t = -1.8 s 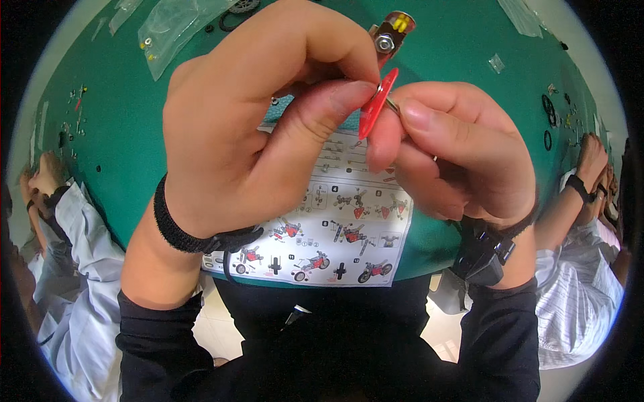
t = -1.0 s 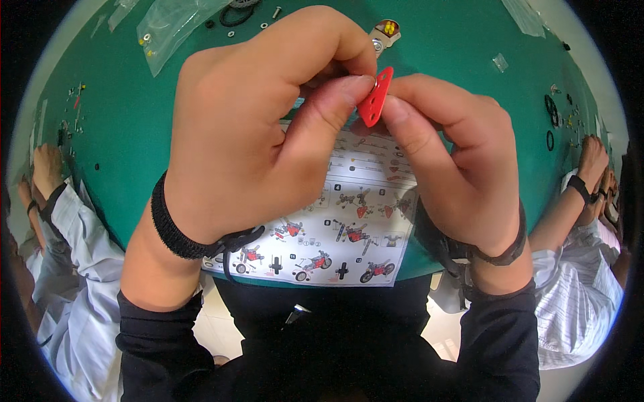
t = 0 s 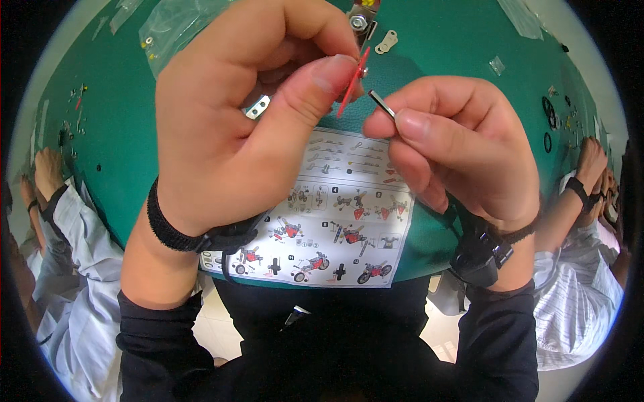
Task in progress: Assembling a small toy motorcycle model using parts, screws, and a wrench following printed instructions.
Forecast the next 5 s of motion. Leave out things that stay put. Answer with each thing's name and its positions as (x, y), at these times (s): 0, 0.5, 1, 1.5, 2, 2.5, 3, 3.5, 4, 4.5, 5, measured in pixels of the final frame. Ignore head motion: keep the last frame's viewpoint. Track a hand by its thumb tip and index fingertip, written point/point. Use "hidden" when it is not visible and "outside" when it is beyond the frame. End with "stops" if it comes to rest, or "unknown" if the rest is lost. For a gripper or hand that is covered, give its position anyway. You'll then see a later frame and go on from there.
red triangular plate: (353, 81) (365, 98) (367, 101) (375, 108) (377, 110) (379, 111) (369, 98) (372, 112) (365, 106) (357, 100) (358, 95)
small metal screwdriver: (383, 106) (390, 104) (394, 104) (395, 116) hidden hidden hidden hidden hidden (377, 96) (381, 91)
metal frame assembly with yellow tip: (361, 17) (384, 29) (389, 33) (393, 45) (393, 51) (391, 54) (381, 39) (390, 57) (384, 50) (382, 40) (379, 31)
left hand: (329, 66)/(329, 45) (307, 77)/(321, 56) (314, 80)/(335, 66) (338, 88)/(359, 79) (348, 93)/(355, 86) (348, 97)/(357, 85) (334, 75)/(343, 66) (343, 89)/(351, 86) (332, 86)/(342, 76) (328, 74)/(343, 66) (319, 67)/(335, 57)
right hand: (397, 111)/(366, 126) (403, 105)/(371, 124) (413, 103)/(375, 123) (408, 108)/(377, 130) (391, 120)/(392, 113) (389, 115)/(405, 106) (393, 107)/(390, 90) (386, 121)/(402, 112) (379, 114)/(404, 111) (378, 107)/(380, 108) (385, 93)/(367, 120)

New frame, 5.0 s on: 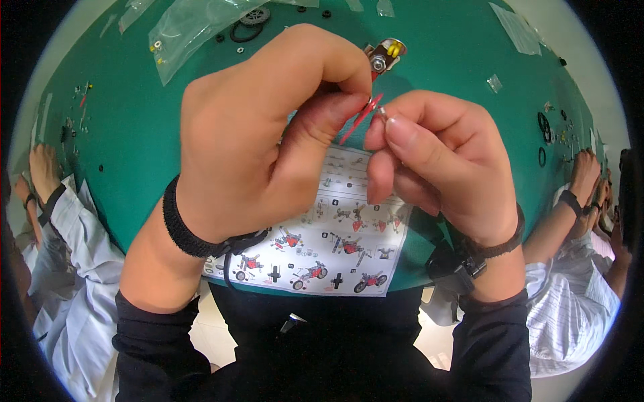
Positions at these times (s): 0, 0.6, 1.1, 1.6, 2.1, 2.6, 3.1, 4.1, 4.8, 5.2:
red triangular plate: (361, 118) (364, 125) (371, 147) (367, 135) (372, 139) (356, 108) (373, 116) (364, 104) (365, 111) (389, 125)
small metal screwdriver: (382, 115) (382, 126) (392, 145) hidden hidden hidden hidden (421, 115) (403, 131) (416, 111)
metal frame assembly with yellow tip: (383, 56) (388, 61) (409, 86) (398, 85) (395, 88) (362, 61) (385, 82) (368, 60) (356, 71) (344, 47)
left hand: (325, 89)/(341, 80) (330, 104)/(349, 86) (355, 124)/(364, 110) (342, 112)/(353, 109) (343, 112)/(353, 110) (340, 93)/(339, 91) (342, 114)/(359, 106) (342, 92)/(344, 83) (346, 99)/(343, 100) (334, 84)/(331, 79)
right hand: (386, 116)/(368, 141) (382, 135)/(368, 160) (394, 144)/(380, 186) (368, 146)/(370, 148) (368, 139)/(387, 131) (374, 119)/(381, 110) (368, 132)/(360, 130) (375, 120)/(371, 104) (383, 114)/(382, 101) (393, 109)/(391, 81)

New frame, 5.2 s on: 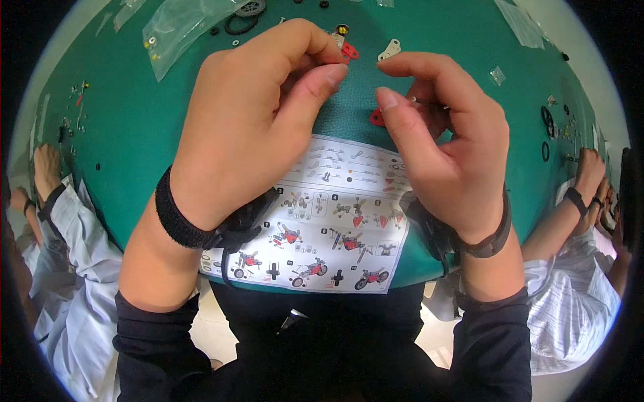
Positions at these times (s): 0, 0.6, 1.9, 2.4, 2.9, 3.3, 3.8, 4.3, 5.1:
red triangular plate: (377, 118) (377, 118) (377, 118) (375, 130) (370, 97) (365, 101) (365, 101) (373, 93) (376, 93)
small metal screwdriver: (415, 102) (415, 88) hidden hidden hidden hidden hidden hidden (430, 76)
metal frame assembly with yellow tip: (339, 37) (359, 40) hidden hidden hidden hidden hidden hidden (321, 20)
small metal bracket assembly: (349, 87) (342, 70) hidden hidden hidden hidden hidden hidden hidden
left hand: (329, 74)/(326, 70) (337, 82)/(336, 60) (329, 47)/(321, 42) (336, 67)/(330, 63) (326, 51)/(319, 48) (318, 54)/(313, 51) (318, 55)/(309, 53) (326, 46)/(319, 40) (332, 64)/(327, 54)
right hand: (391, 99)/(389, 71) (394, 96)/(392, 76) (416, 151)/(415, 138) (389, 125)/(389, 118) (394, 82)/(394, 74) (330, 227)/(341, 209) (397, 121)/(404, 119) (385, 98)/(406, 88) (390, 90)/(400, 94)

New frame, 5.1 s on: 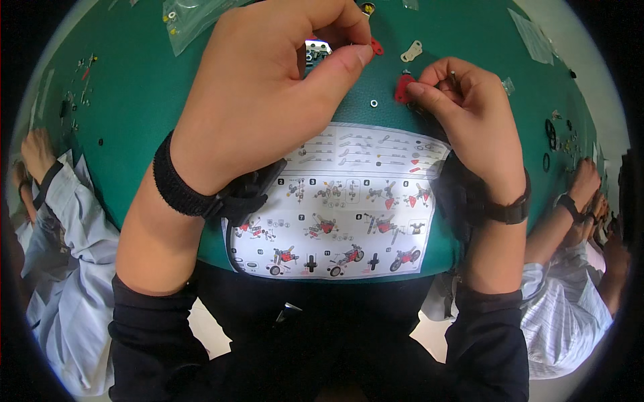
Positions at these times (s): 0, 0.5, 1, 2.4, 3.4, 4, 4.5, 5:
red triangular plate: (404, 88) (397, 83) (393, 79) (432, 131) (406, 110) outside outside (400, 41)
small metal screwdriver: (453, 78) (452, 86) (451, 95) (470, 144) (459, 142) (451, 72) (456, 65) (460, 58)
metal frame assembly with yellow tip: (366, 10) (368, 14) (372, 32) (390, 32) (329, 80) (329, 80) (329, 80) hidden
small metal bracket assembly: hidden hidden hidden (361, 54) (345, 33) (352, 27) (358, 23) (442, 86)
left hand: (371, 54)/(366, 44) (361, 57)/(356, 47) (351, 62)/(360, 49) (362, 70)/(368, 49) (333, 65)/(342, 26) outside/(289, 4) outside (385, 70)/(392, 36)
right hand: (413, 87)/(421, 92) (416, 89)/(420, 92) (413, 92)/(416, 93) (443, 123)/(461, 132) (412, 113)/(421, 117) (401, 73)/(399, 62) (377, 38)/(384, 49) (457, 75)/(452, 103)

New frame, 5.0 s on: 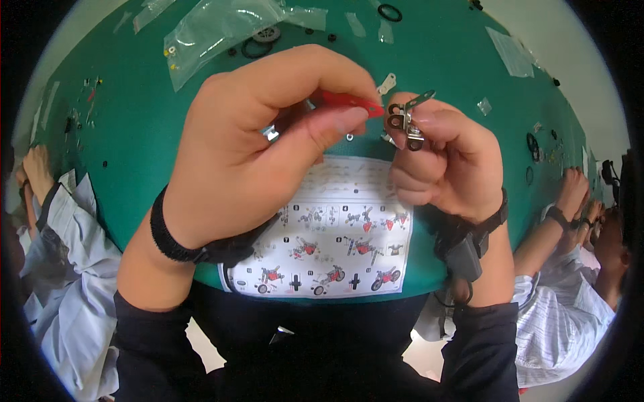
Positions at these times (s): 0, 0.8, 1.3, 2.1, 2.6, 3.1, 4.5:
red triangular plate: (354, 103) (367, 129) (356, 121) (371, 126) (390, 172) (385, 150) (340, 83)
small metal screwdriver: (421, 98) (437, 117) (450, 120) (473, 128) (457, 131) (442, 135) (483, 200)
small metal bracket assembly: (404, 126) (398, 173) (394, 193) (427, 142) (407, 137) (387, 133) (377, 120)
left hand: (351, 120)/(357, 90) (369, 143)/(357, 133) (358, 134)/(345, 122) (359, 144)/(345, 147) (364, 182)/(370, 163) (361, 168)/(361, 145) (330, 62)/(328, 71)
right hand: (418, 114)/(413, 140) (402, 104)/(383, 116) (389, 208)/(405, 183) (436, 91)/(398, 135) (413, 96)/(398, 165) (391, 112)/(397, 171) (404, 149)/(405, 135)

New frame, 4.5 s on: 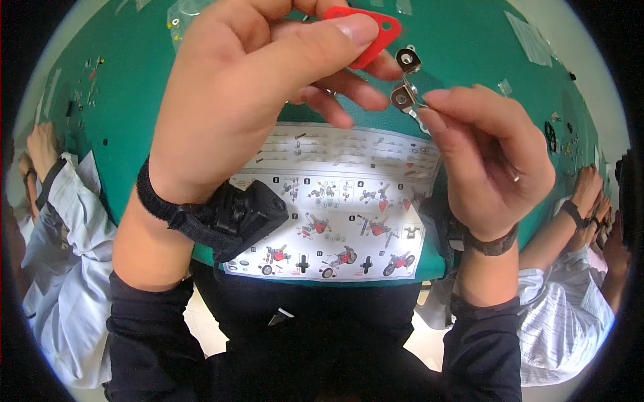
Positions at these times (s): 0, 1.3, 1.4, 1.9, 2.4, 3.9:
red triangular plate: (366, 32) (367, 65) (371, 66) (383, 79) (400, 72) hidden
small metal screwdriver: (516, 179) (516, 162) (513, 157) (516, 166) (532, 167) (529, 127)
small metal bracket assembly: (406, 79) (408, 94) (406, 92) (410, 106) (410, 106) (385, 105)
left hand: (357, 7)/(352, 21) (367, 44)/(389, 43) (373, 49)/(388, 43) (383, 90)/(376, 81) (412, 84)/(398, 78) (439, 97)/(423, 84)
right hand: (432, 117)/(435, 101) (436, 121)/(441, 106) (437, 119)/(440, 104) (432, 133)/(440, 111) (458, 118)/(463, 99) (474, 128)/(474, 118)

